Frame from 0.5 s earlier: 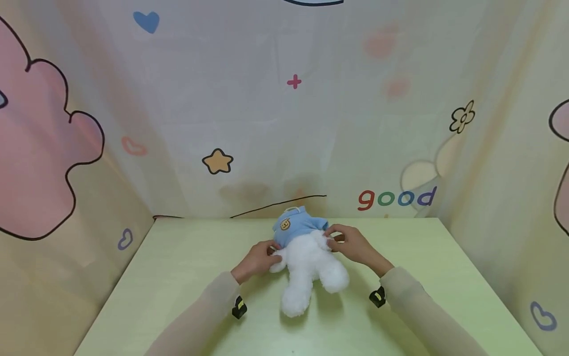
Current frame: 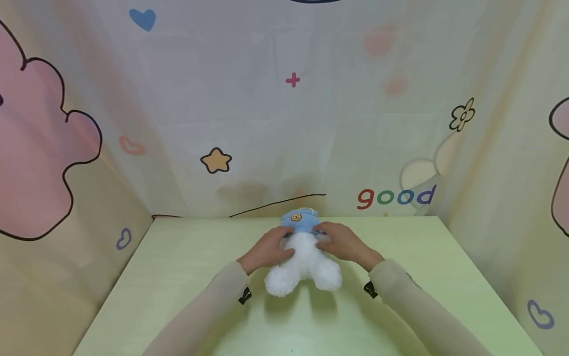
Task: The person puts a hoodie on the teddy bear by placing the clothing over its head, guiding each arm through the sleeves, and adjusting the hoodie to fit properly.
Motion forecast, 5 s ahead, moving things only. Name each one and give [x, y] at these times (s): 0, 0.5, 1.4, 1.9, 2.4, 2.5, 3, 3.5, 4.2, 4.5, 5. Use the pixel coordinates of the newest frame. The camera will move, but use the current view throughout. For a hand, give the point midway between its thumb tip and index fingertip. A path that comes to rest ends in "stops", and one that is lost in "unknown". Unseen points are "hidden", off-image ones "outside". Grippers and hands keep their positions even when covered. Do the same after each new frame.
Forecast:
white teddy bear: [303, 252] [304, 258] [301, 265] [303, 262] [305, 264] [305, 263] [306, 265] [305, 266] [302, 256] [298, 255] [299, 251]
light blue hoodie: [300, 221] [300, 224] [299, 237] [303, 247] [304, 247] [304, 247] [305, 252] [304, 246] [299, 233] [303, 224] [285, 219]
left hand: [297, 236] [302, 244] [297, 249] [300, 248] [300, 248] [300, 246] [300, 252] [297, 254] [286, 240] [285, 238] [284, 235]
right hand: [316, 234] [312, 240] [305, 248] [307, 248] [309, 248] [309, 245] [311, 252] [315, 252] [313, 241] [312, 243] [312, 235]

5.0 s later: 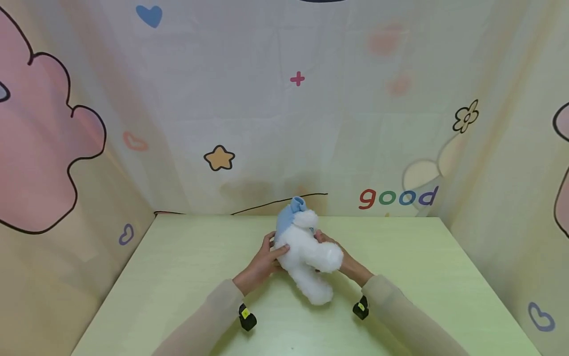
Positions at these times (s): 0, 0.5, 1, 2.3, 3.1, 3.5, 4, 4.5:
white teddy bear: [300, 249] [300, 251] [301, 257] [302, 265] [303, 270] [305, 263] stops
light blue hoodie: [287, 218] [298, 223] [300, 229] [300, 236] [302, 242] [301, 237] stops
left hand: [286, 233] [291, 232] [291, 241] [289, 221] [291, 230] [290, 227] [291, 229] [295, 243]

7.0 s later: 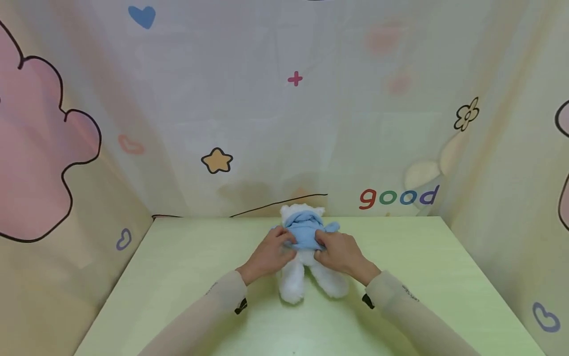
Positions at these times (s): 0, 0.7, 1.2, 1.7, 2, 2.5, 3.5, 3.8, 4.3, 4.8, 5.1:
white teddy bear: [305, 258] [299, 255] [290, 249] [294, 248] [290, 247] [297, 255] [303, 255] [301, 257] [302, 264] stops
light blue hoodie: [304, 232] [296, 232] [302, 225] [307, 226] [309, 236] [299, 234] [300, 234] [299, 238] [300, 244] stops
left hand: [295, 240] [289, 240] [278, 229] [284, 232] [286, 228] [277, 241] [283, 246] [284, 248] stops
right hand: [322, 245] [310, 231] [311, 229] [314, 229] [311, 237] [319, 230] [325, 241] [321, 245] [324, 249] stops

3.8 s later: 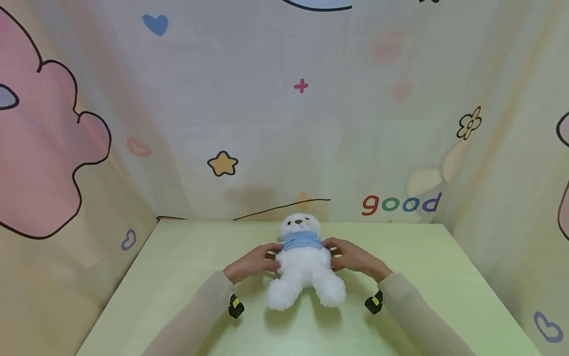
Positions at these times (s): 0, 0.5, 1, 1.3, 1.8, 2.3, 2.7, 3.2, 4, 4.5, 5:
left hand: [287, 252] [286, 256] [288, 256] [288, 255] [288, 254] [285, 247] [289, 241] [286, 243] [283, 246] [290, 248] [320, 239]

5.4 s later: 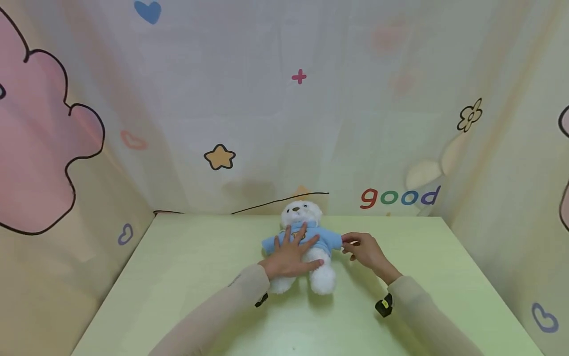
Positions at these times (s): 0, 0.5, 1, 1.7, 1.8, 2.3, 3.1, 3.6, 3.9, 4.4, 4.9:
right hand: [341, 238] [334, 235] [333, 235] [336, 232] [335, 233] [332, 234] [332, 234] [330, 232] [335, 237] [328, 235] [331, 233]

